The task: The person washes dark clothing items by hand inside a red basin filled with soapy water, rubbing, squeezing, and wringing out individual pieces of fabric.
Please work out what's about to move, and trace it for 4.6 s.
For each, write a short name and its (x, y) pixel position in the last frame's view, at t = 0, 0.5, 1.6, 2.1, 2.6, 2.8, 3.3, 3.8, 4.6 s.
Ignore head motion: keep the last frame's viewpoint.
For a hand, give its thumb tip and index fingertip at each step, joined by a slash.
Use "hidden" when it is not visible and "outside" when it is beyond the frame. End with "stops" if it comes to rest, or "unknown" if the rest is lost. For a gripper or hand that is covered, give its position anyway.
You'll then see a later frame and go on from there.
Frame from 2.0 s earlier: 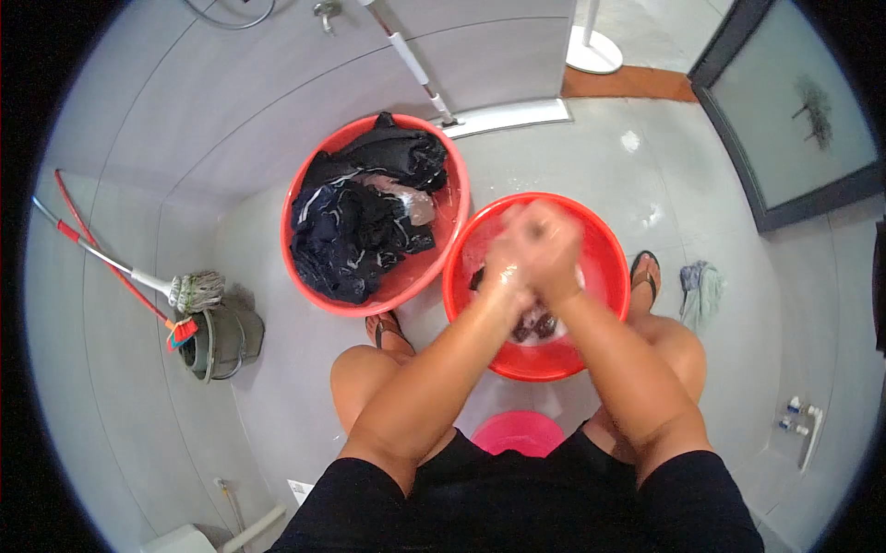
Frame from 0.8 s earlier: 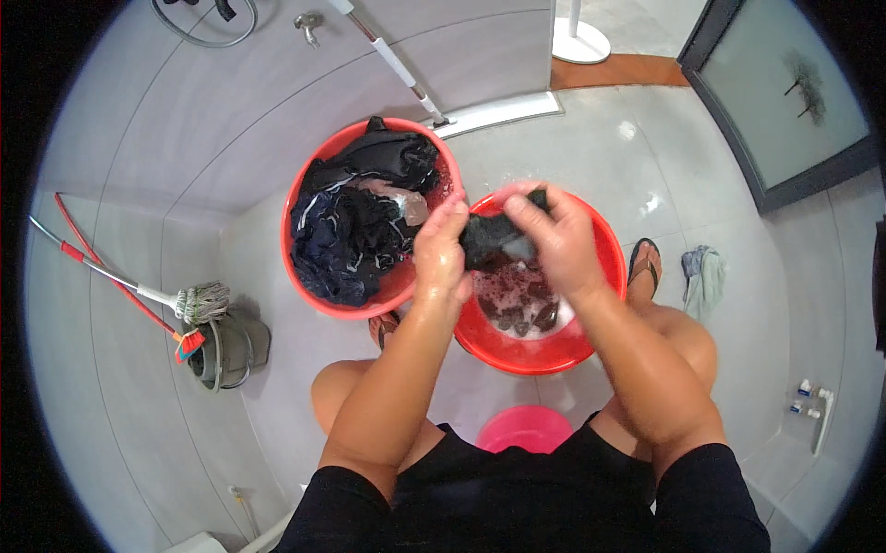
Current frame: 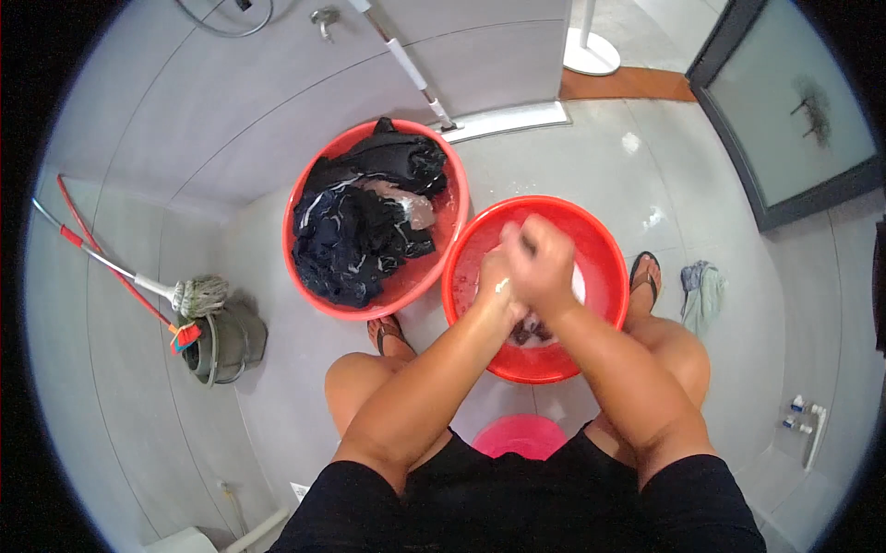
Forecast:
black and grey underwear: (527, 249) (520, 263) (530, 268) (536, 262) (524, 285) (529, 262) (479, 306) (537, 282) (515, 265)
left hand: (511, 232)/(530, 235) (477, 199)/(490, 202) (519, 238)/(517, 217) (477, 219)/(491, 207) (519, 218)/(540, 237) (519, 251)/(519, 246) (461, 211)/(474, 214) (511, 208)/(530, 227) (466, 207)/(477, 204)
right hand: (507, 232)/(523, 250) (536, 209)/(523, 217) (536, 189)/(549, 208) (467, 266)/(478, 270) (514, 187)/(528, 209) (526, 179)/(541, 203) (456, 259)/(480, 267) (517, 193)/(523, 216) (452, 268)/(461, 260)

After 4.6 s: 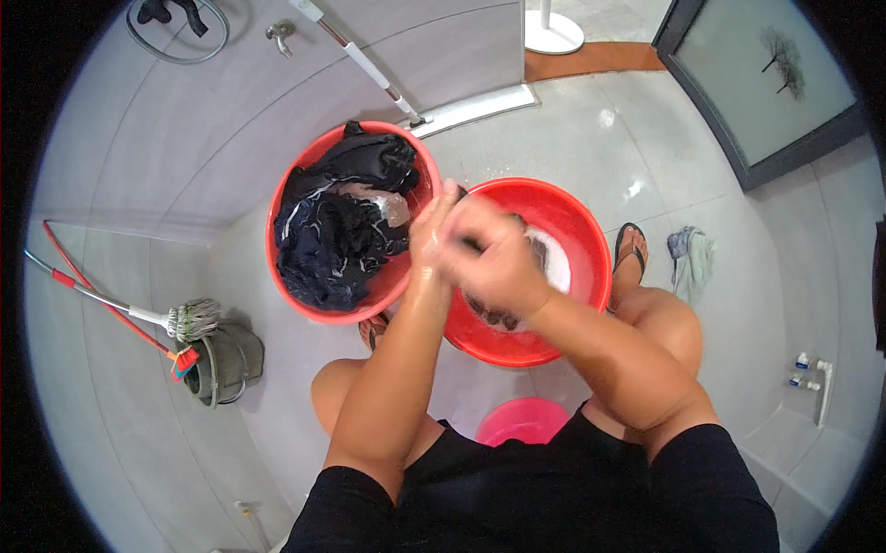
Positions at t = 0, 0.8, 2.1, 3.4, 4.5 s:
black and grey underwear: (498, 246) (495, 239) (484, 226) (477, 226) (491, 221)
left hand: (445, 195)/(456, 191) (466, 197)/(472, 206) (452, 193)/(462, 194) (455, 190)/(473, 183) (460, 184)/(479, 183)
right hand: (433, 255)/(442, 246) (494, 213)/(507, 212) (512, 228)/(515, 208) (492, 220)/(479, 220) (505, 186)/(509, 191)

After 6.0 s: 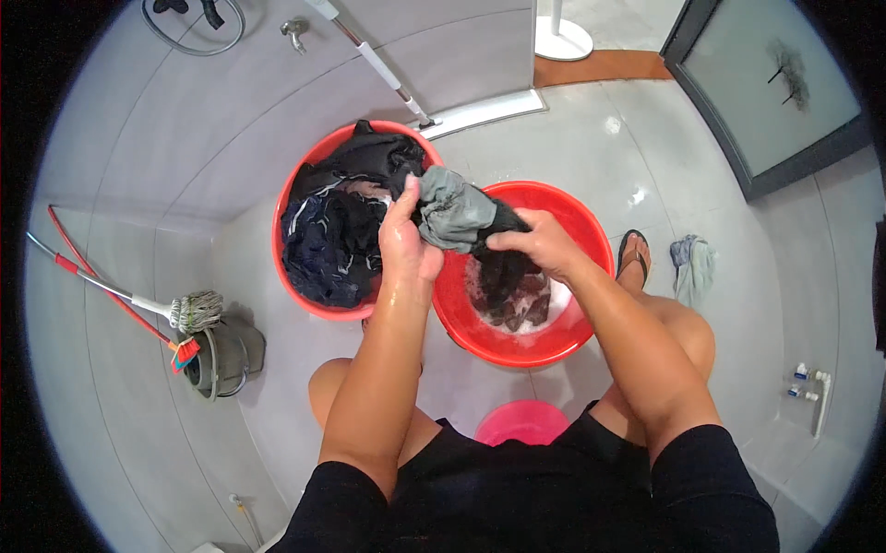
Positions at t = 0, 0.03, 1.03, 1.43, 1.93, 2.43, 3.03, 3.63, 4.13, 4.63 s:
black and grey underwear: (464, 218) (467, 216) (499, 226) (490, 229) (468, 227) (481, 219) (496, 223) (483, 228) (498, 225) (492, 230)
left hand: (407, 183)/(431, 177) (408, 183)/(430, 178) (482, 206)/(507, 205) (487, 218)/(498, 221) (429, 208)/(451, 210) (445, 199)/(464, 197) (440, 211)/(433, 189) (488, 235)/(479, 198) (455, 191)/(470, 197) (456, 199)/(456, 206)
right hand: (492, 247)/(482, 223) (497, 240)/(487, 212) (487, 185)/(503, 174) (470, 220)/(487, 223) (454, 245)/(458, 219) (516, 200)/(537, 184) (541, 196)/(552, 191) (496, 215)/(497, 208) (538, 193)/(537, 187) (507, 191)/(525, 196)

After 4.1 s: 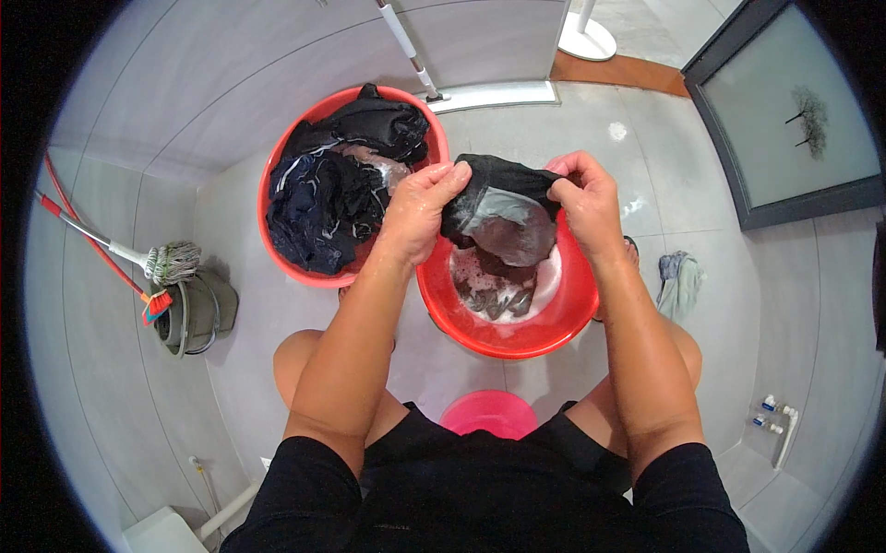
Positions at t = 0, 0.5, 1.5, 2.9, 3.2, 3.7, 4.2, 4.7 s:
black and grey underwear: (503, 210) (496, 214) (480, 223) (503, 205) (497, 202) (517, 199) (503, 208) (496, 217)
left hand: (465, 167)/(478, 176) (462, 176)/(461, 184) (461, 180)/(460, 184) (464, 183)/(469, 187) (456, 164)/(473, 166) (487, 193)/(496, 195) (467, 172)/(480, 170) (461, 175)/(473, 178)
right hand: (549, 184)/(548, 178) (519, 177)/(535, 185) (507, 218)/(517, 209) (512, 172)/(503, 177) (540, 148)/(522, 155) (530, 169)/(524, 150) (522, 172)/(515, 175) (515, 166)/(517, 168)

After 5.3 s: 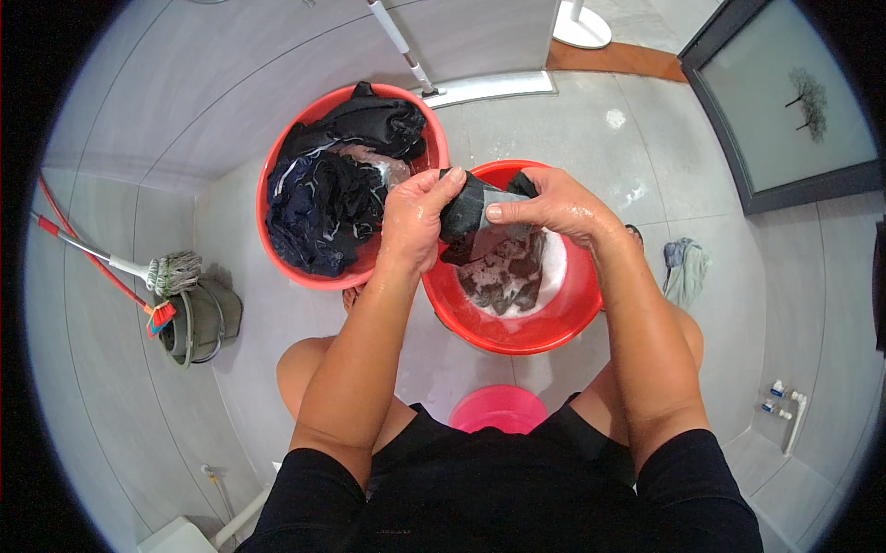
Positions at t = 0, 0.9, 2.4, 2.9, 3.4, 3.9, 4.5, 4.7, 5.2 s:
black and grey underwear: (480, 214) (502, 191) (511, 209) (498, 206) (522, 217) (533, 201) (518, 200) (500, 209) (506, 181)
left hand: (456, 172)/(468, 180) (489, 196)/(483, 156) (481, 161)/(506, 171) (471, 170)/(480, 171) (502, 180)/(529, 203) (484, 163)/(529, 180) (494, 176)/(505, 179) (471, 167)/(487, 176) (490, 184)/(506, 175)
right hand: (491, 213)/(492, 196) (518, 164)/(515, 165) (518, 146)/(521, 159) (504, 179)/(497, 183) (521, 165)/(518, 164) (536, 163)/(531, 159) (527, 158)/(533, 172) (483, 179)/(509, 199) (479, 179)/(492, 191)

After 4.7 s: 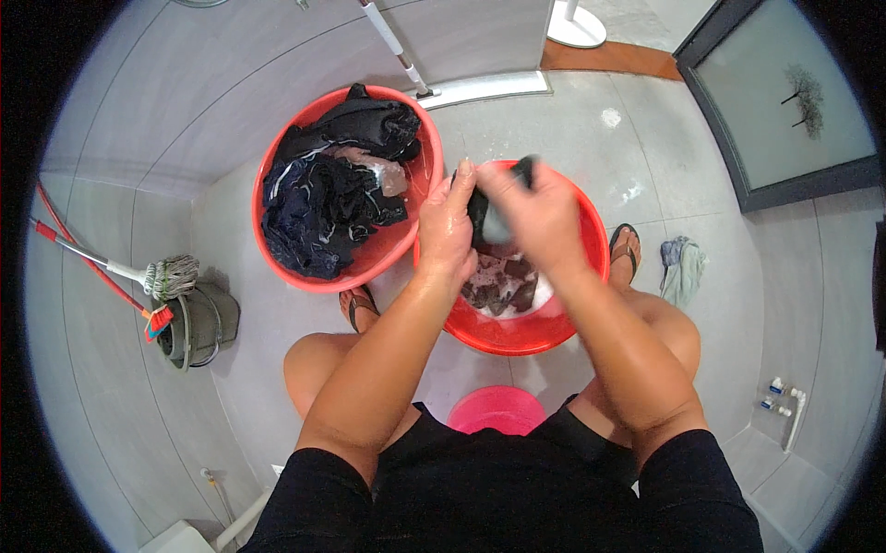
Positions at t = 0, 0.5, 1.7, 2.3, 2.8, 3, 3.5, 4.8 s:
black and grey underwear: (494, 210) (501, 183) (512, 222) (524, 238) (510, 219) (511, 205) (490, 188) (503, 198)
left hand: (464, 168)/(481, 177) (484, 186)/(500, 176) (493, 186)/(513, 183) (500, 188)/(521, 195) (484, 183)/(477, 154) (463, 171)/(456, 145) (472, 168)/(487, 180) (464, 164)/(455, 134)
right hand: (476, 181)/(503, 201) (472, 181)/(486, 192) (490, 183)/(513, 197) (504, 161)/(517, 184) (528, 201)/(527, 199) (531, 166)/(527, 173) (485, 169)/(499, 190) (529, 147)/(531, 154)

